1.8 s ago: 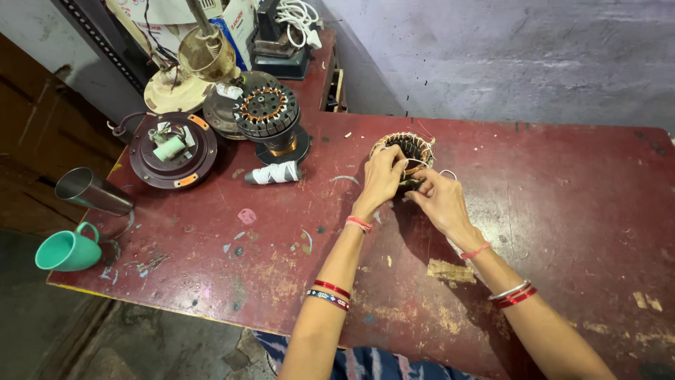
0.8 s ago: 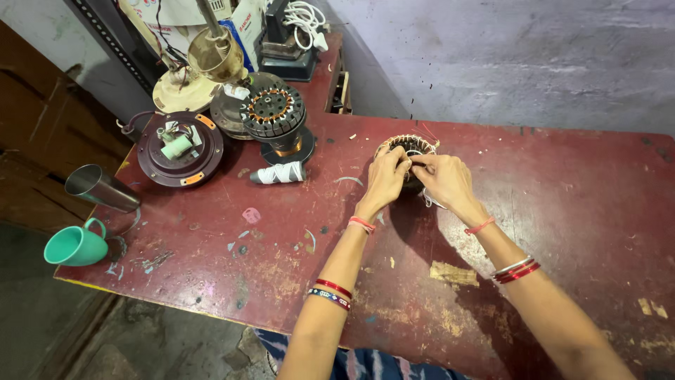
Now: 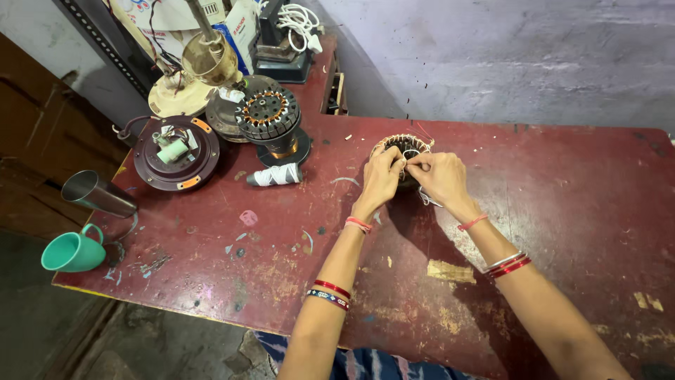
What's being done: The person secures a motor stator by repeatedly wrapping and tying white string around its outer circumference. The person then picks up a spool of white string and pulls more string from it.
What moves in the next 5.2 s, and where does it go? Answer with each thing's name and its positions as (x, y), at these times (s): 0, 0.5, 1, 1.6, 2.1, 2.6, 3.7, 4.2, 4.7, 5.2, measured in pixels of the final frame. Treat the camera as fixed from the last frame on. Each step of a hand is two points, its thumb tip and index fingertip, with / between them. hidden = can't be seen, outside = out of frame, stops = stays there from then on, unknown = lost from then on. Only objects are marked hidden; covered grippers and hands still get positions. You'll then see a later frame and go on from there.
white string: (425, 193) (427, 196) (425, 192) (429, 192) (433, 175) (495, 175) (425, 177) (427, 181) (509, 170) (441, 191)
right hand: (411, 167)/(411, 161) (415, 160)/(416, 160) (418, 151)/(421, 147) (413, 129)/(413, 130) (456, 92)/(452, 98) (583, 107)/(588, 110) (425, 181)/(429, 181) (449, 195)/(445, 197) (628, 172)/(617, 183) (452, 185)/(456, 170)

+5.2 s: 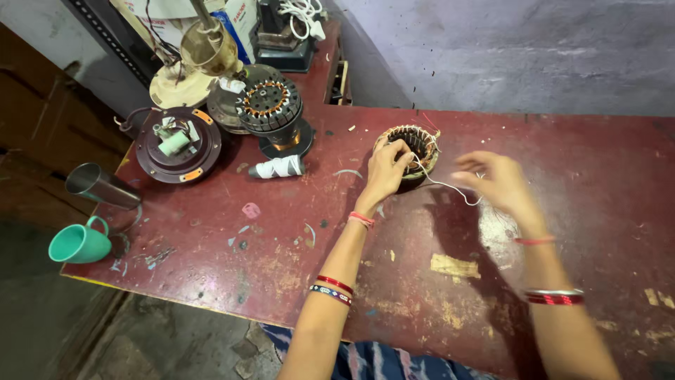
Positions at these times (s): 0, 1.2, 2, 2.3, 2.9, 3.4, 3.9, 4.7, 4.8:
white string: (443, 184) (495, 190) (497, 192) (493, 191) (490, 190) (442, 157) (432, 148) (464, 162) (477, 176)
left hand: (412, 155)/(406, 156) (413, 158)/(408, 159) (410, 165)/(413, 159) (421, 179)/(417, 160) (419, 185)/(416, 161) (416, 171)/(414, 161) (411, 166)/(410, 158) (413, 156)/(411, 156) (413, 156)/(410, 157)
right hand: (454, 178)/(459, 163) (422, 184)/(420, 183) (433, 193)/(432, 192) (432, 191)/(428, 192) (423, 206)/(419, 205) (456, 161)/(451, 159) (446, 138)/(443, 140) (464, 144)/(460, 140) (485, 147)/(482, 137)

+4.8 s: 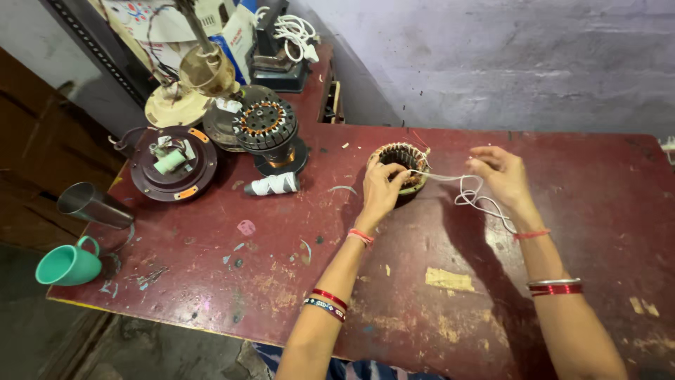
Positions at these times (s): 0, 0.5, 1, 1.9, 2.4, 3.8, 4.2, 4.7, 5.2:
white string: (468, 191) (466, 198) (470, 202) (452, 201) (450, 202) (472, 196) (482, 199) (479, 196) (439, 184)
right hand: (475, 163)/(472, 154) (496, 191)/(491, 186) (500, 218)/(508, 216) (463, 223)/(457, 208) (456, 223)/(460, 221) (506, 198)/(496, 194) (517, 190)/(517, 177) (472, 216)/(480, 214) (447, 165)/(451, 164)

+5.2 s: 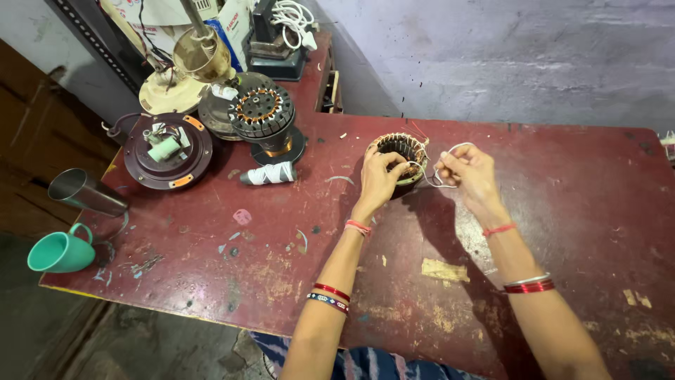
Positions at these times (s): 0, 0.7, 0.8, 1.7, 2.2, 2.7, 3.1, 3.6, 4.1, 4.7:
white string: (438, 174) (452, 158) (454, 161) (455, 163) (459, 165) (459, 165) (459, 165) (464, 166) (447, 169) (446, 167)
right hand: (446, 155)/(450, 153) (422, 158)/(421, 153) (416, 157)/(417, 152) (415, 168)/(419, 164) (416, 169)/(428, 173) (415, 170)/(423, 177) (415, 170)/(420, 177) (411, 146)/(413, 145) (482, 90)/(479, 101) (470, 89)/(475, 93)

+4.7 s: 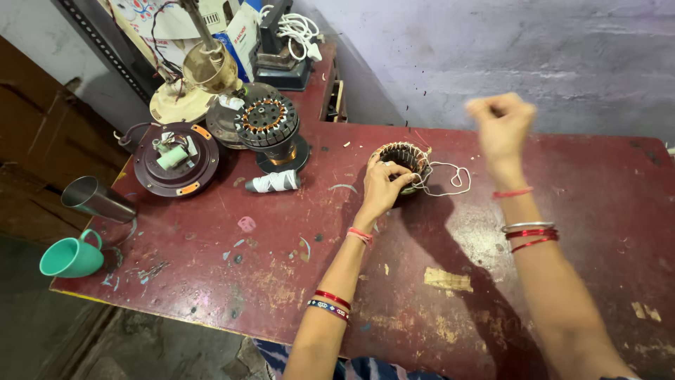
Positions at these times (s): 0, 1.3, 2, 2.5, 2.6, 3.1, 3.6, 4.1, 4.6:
white string: (448, 179) (450, 191) (449, 193) (450, 189) (448, 188) (425, 194) (422, 200) (421, 201) (425, 193)
left hand: (412, 174)/(410, 173) (410, 172)/(408, 172) (411, 172)/(408, 173) (411, 172)/(407, 173) (410, 173)/(404, 173) (405, 170)/(399, 172) (401, 169)/(395, 171) stops
right hand: (472, 103)/(476, 107) (465, 219)/(465, 216) (457, 212)/(462, 213) (439, 211)/(444, 211) (433, 206)/(439, 208) (417, 193)/(424, 183) (418, 171)/(410, 161) (405, 170)/(416, 164) (408, 166)/(399, 152)

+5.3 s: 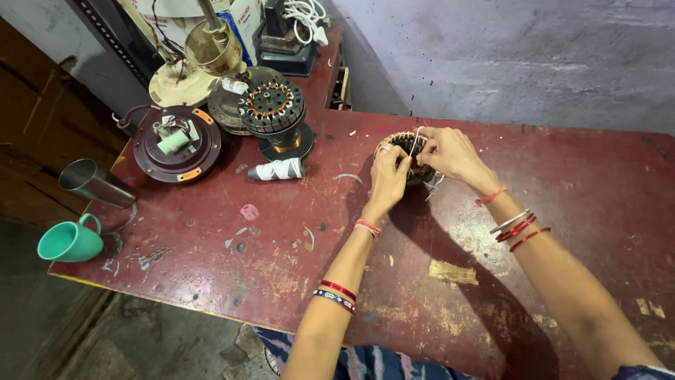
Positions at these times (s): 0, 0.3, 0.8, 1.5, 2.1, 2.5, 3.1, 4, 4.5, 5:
white string: (430, 182) (422, 169) (430, 169) (537, 159) (424, 165) (427, 164) (437, 154) (430, 181) (430, 182) (425, 175)
left hand: (409, 159)/(403, 160) (409, 159)/(403, 159) (409, 160)/(404, 161) (412, 163)/(406, 163) (411, 160)/(406, 161) (412, 160)/(406, 161) (410, 160)/(406, 162) (417, 162)/(415, 163) stops
right hand: (420, 156)/(415, 145) (421, 157)/(413, 130) (422, 131)/(424, 127) (640, 63)/(648, 52) (424, 174)/(423, 161) (429, 166)/(428, 161) (459, 128)/(454, 130) (424, 171)/(427, 169) (427, 192)/(435, 179) (420, 181)/(427, 179)

